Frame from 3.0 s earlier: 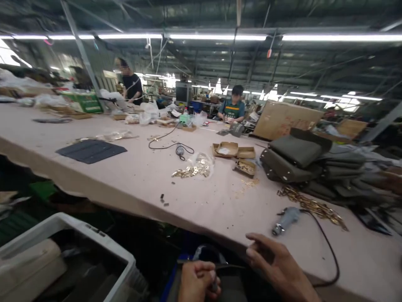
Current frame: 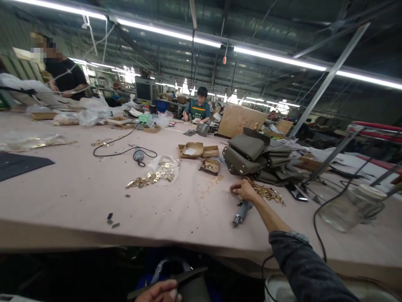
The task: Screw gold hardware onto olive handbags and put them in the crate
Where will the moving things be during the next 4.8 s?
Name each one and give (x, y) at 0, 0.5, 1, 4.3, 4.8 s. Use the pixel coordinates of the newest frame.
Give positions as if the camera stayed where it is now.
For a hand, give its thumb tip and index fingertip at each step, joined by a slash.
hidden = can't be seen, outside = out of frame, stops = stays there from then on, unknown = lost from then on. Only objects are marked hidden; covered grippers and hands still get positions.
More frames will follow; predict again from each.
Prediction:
gold clasp piece: hidden (207, 232) outside hidden (165, 296)
right hand: (230, 192)/(230, 190) (209, 227)/(206, 226) (182, 297)/outside unknown

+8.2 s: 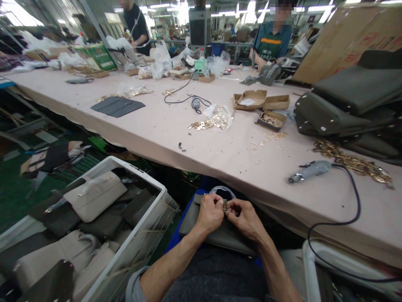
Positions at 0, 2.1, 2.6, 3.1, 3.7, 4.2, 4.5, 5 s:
olive handbag: (224, 232) hidden hidden (192, 203) (213, 216) (218, 216) stops
gold clasp piece: (225, 206) hidden hidden hidden (218, 192) (221, 194) stops
small gold backing plate: hidden hidden hidden (205, 139) (219, 190) (221, 192) stops
right hand: (228, 212)/(226, 213) (203, 149)/(205, 150) unknown

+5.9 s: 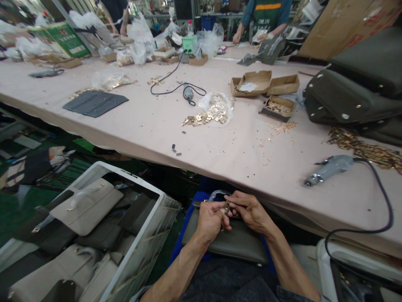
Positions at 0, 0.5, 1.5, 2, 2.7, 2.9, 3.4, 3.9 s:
olive handbag: (229, 237) (230, 240) (236, 231) (237, 230) (238, 225) stops
grey corded electric screwdriver: (330, 169) (330, 169) (327, 170) (351, 174) (323, 163) (322, 162) (325, 165) (327, 166)
left hand: (229, 211)/(235, 208) (229, 207)/(233, 213) (235, 208)/(232, 212) (235, 207)/(232, 212) (235, 203)/(232, 208) stops
right hand: (232, 204)/(223, 199) (231, 205)/(223, 199) (323, 160)/(344, 164) (345, 161)/(348, 157) (333, 141)/(329, 152) (332, 140)/(326, 151) (343, 143)/(332, 154) (343, 144)/(334, 156)

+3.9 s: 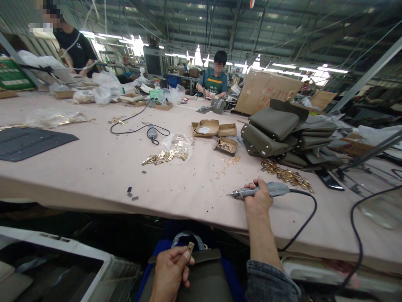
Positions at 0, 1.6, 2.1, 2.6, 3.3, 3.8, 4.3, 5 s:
olive handbag: (198, 279) outside (155, 272) (177, 272) (200, 272) stops
grey corded electric screwdriver: (261, 191) (203, 249) (245, 231) (289, 211) (261, 187) (258, 185) stops
left hand: (193, 247)/(193, 254) (190, 251)/(189, 270) (199, 265)/(193, 278) unknown
right hand: (263, 175)/(261, 183) (178, 251)/(182, 249) unknown

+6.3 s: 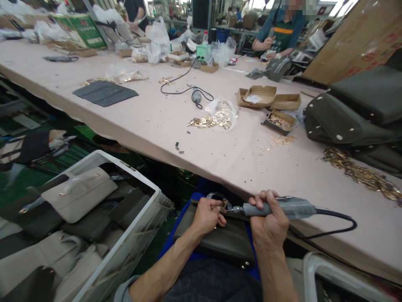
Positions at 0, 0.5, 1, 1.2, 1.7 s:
grey corded electric screwdriver: (275, 209) (265, 208) stops
right hand: (267, 193)/(273, 195) (255, 194)/(262, 195) stops

